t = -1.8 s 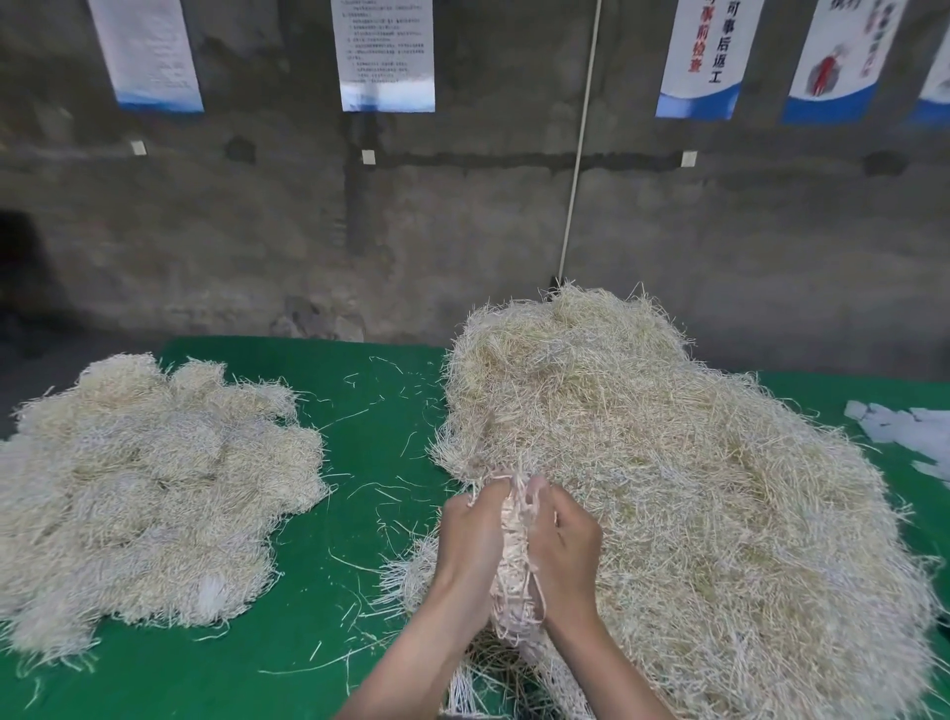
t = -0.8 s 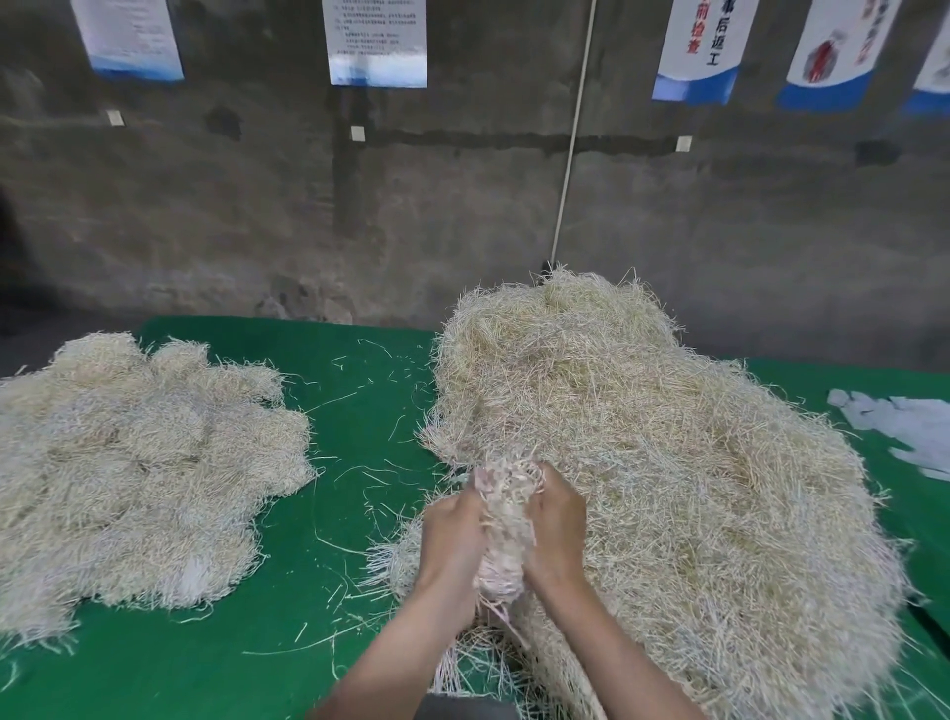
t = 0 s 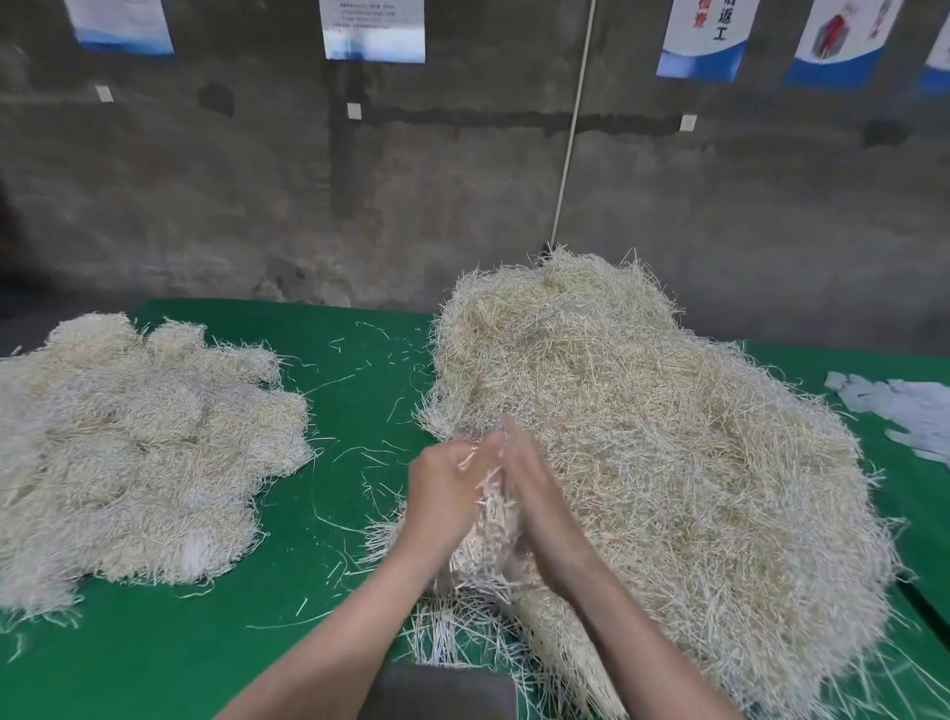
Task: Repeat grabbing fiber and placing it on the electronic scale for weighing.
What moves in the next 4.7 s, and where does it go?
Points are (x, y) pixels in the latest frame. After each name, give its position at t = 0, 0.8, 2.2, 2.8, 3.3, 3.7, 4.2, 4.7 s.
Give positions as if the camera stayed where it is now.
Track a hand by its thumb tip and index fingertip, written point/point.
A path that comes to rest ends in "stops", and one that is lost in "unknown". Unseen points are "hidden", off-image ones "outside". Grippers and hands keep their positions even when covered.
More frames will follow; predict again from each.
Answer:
ball of pale fiber: (487, 520) (480, 486) (467, 486) (489, 509) (501, 507) (499, 509) (488, 509) (475, 492)
left hand: (498, 435)/(498, 480) (462, 459)/(488, 468) (456, 460)/(482, 477) (480, 429)/(501, 446) (472, 469)/(485, 469) (477, 462)/(499, 465) (488, 452)/(491, 448) (460, 425)/(480, 448)
right hand: (499, 437)/(496, 406) (496, 435)/(480, 442) (491, 455)/(478, 495) (497, 418)/(486, 418) (504, 429)/(511, 432) (520, 458)/(498, 482) (470, 439)/(471, 403) (493, 452)/(485, 456)

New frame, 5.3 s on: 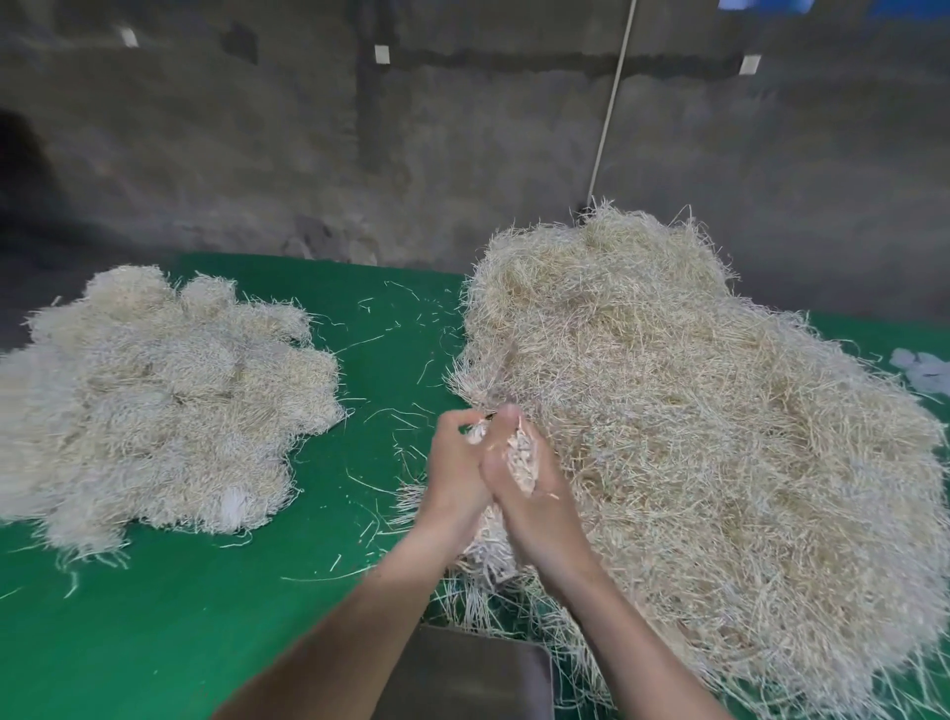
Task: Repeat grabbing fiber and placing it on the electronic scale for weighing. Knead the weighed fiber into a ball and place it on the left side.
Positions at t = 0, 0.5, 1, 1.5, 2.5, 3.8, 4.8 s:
ball of pale fiber: (502, 475) (467, 493) (436, 493) (331, 427) (305, 415) (305, 415) hidden
bunch of pale fiber strands: hidden hidden hidden hidden hidden (481, 477) (655, 383)
left hand: (512, 402)/(490, 408) (462, 462)/(464, 490) (429, 525)/(400, 474) (320, 423)/(286, 432) (319, 448)/(332, 429) (487, 464)/(500, 464) (626, 327)/(605, 337)
right hand: (475, 450)/(512, 403) (470, 471)/(512, 448) (431, 481)/(494, 457) (395, 477)/(389, 442) (427, 536)/(432, 502) (489, 441)/(483, 458) (669, 338)/(677, 328)

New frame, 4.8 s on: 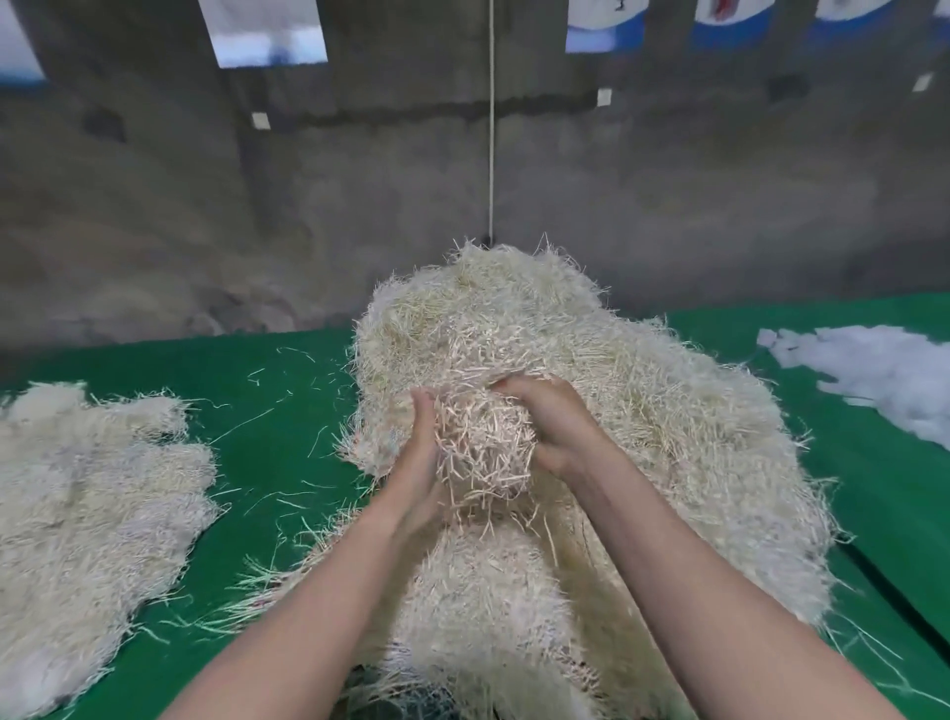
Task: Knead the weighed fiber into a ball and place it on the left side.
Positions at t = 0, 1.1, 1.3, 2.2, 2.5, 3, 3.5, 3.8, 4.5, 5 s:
bunch of pale fiber strands: (484, 430) (467, 419) (458, 409) (414, 403) (486, 466) (445, 424) (411, 407) (383, 408) (425, 372) (450, 407)
left hand: (424, 385)/(439, 388) (462, 377)/(455, 376) (453, 352)/(448, 343) (432, 367)/(404, 359) (476, 508)/(453, 482) (366, 432)/(383, 420) (369, 373)/(378, 384) (352, 430)/(348, 392) (414, 403)/(446, 414) (407, 427)/(419, 428)
right hand: (481, 385)/(505, 366) (557, 503)/(559, 469) (513, 448)/(519, 404) (476, 475)/(492, 472) (530, 418)/(531, 386) (546, 478)/(550, 470) (521, 512)/(505, 508) (550, 523)/(537, 502) (479, 482)/(475, 496) (545, 468)/(544, 455)

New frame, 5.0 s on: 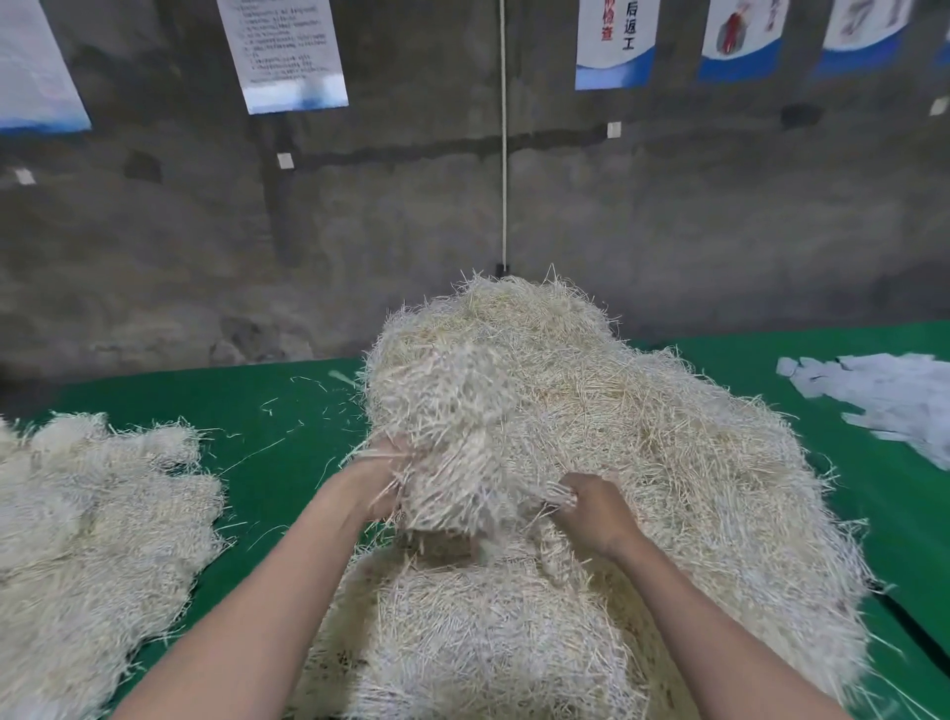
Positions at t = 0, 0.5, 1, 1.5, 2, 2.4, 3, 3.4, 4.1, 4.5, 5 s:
bunch of pale fiber strands: (453, 442) (476, 410) (434, 381) (389, 403) (494, 535) (372, 418) (314, 369) (268, 375) outside outside outside
left hand: (407, 463)/(420, 464) (407, 421)/(423, 385) (375, 375)/(406, 333) (390, 393)/(387, 353) (497, 578)/(501, 517) (362, 436)/(361, 435) (334, 393)/(302, 399) (320, 377)/(324, 375) outside/(251, 670) outside outside/(177, 709)
right hand: (551, 506)/(550, 492) (510, 542)/(525, 479) (432, 373)/(435, 373) (400, 460)/(396, 413) (501, 371)/(473, 406) (541, 482)/(548, 506) (493, 569)/(478, 528) (435, 390)/(451, 357) outside outside outside

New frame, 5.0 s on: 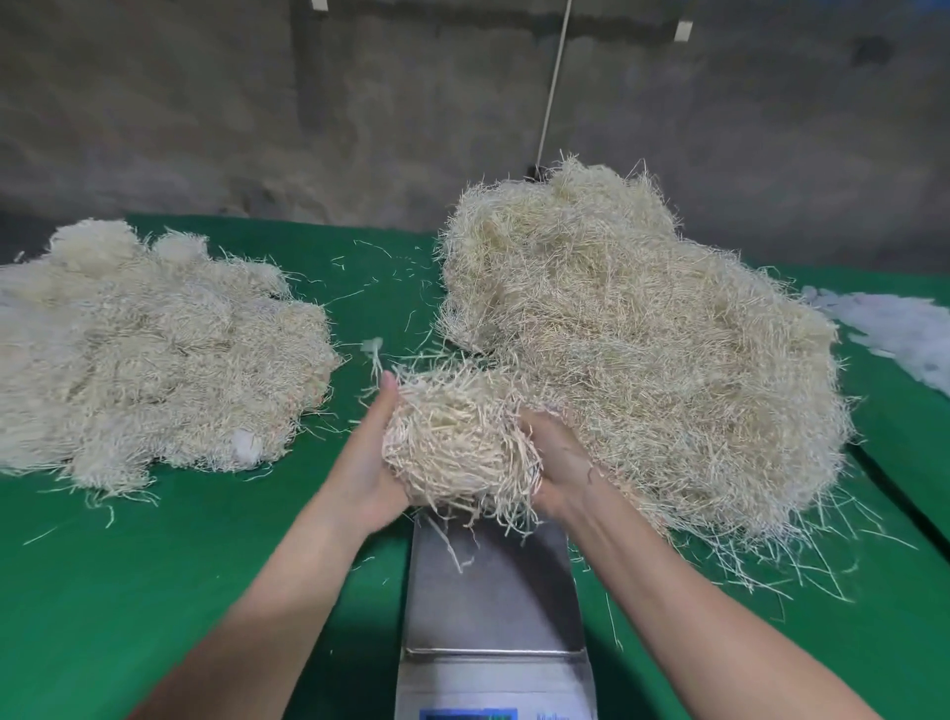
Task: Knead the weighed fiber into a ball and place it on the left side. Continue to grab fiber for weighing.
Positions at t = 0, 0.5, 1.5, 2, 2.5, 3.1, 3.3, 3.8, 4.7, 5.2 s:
bunch of pale fiber strands: (460, 445) (493, 525) (499, 558) (506, 557) (506, 557) (506, 557) (506, 557) (511, 545) (593, 393) (596, 346)
left hand: (412, 380)/(446, 401) (462, 512)/(459, 509) (457, 530)/(460, 501) (433, 501)/(425, 506) (450, 492)/(452, 430) (445, 488)/(450, 466) (438, 481)/(428, 448) (496, 503)/(497, 486) (571, 344)/(589, 349) (555, 314)/(557, 330)
right hand: (489, 423)/(481, 427) (559, 540)/(542, 460) (534, 553)/(519, 492) (545, 514)/(533, 444) (539, 509)/(529, 440) (553, 493)/(544, 437) (540, 518)/(536, 441) (493, 549)/(511, 464) (563, 325)/(587, 291) (635, 297)/(622, 316)

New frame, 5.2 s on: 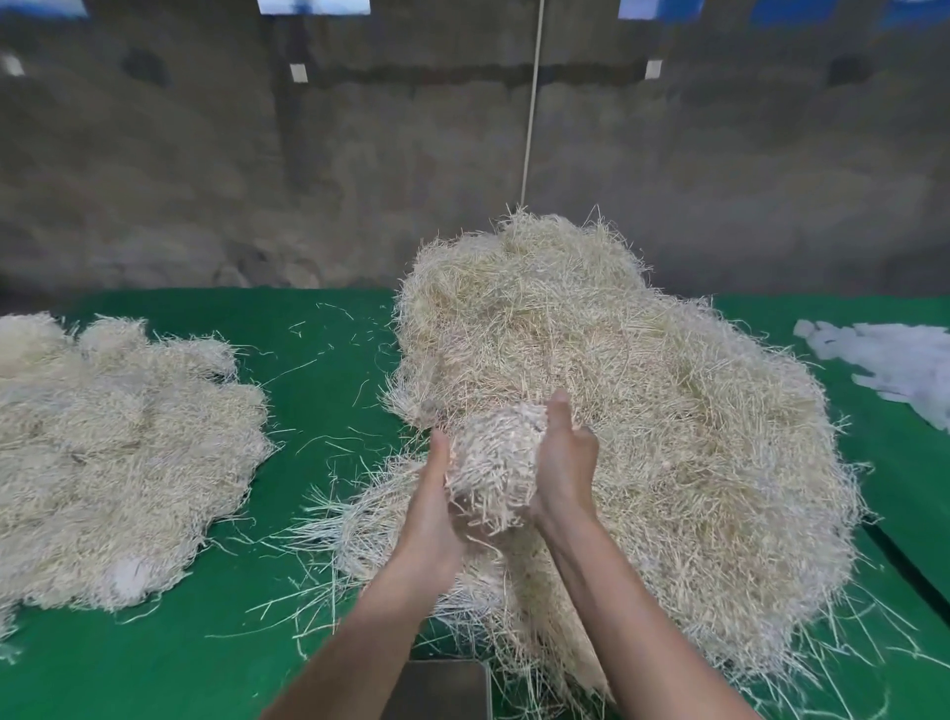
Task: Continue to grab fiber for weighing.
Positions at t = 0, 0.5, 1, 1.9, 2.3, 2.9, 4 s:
bunch of pale fiber strands: (494, 465) (469, 487) (495, 471) (426, 501) (469, 498) (459, 478) (482, 453)
left hand: (444, 424)/(467, 430) (459, 454)/(491, 462) (447, 421)/(446, 449) (381, 448)/(367, 463) (448, 422)/(474, 444) (438, 433)/(457, 441) (455, 404)/(496, 427)
right hand: (551, 391)/(536, 415) (452, 438)/(443, 413) (530, 407)/(516, 429) (462, 555)/(451, 506) (474, 420)/(463, 427) (442, 458)/(448, 481) (485, 438)/(479, 451)

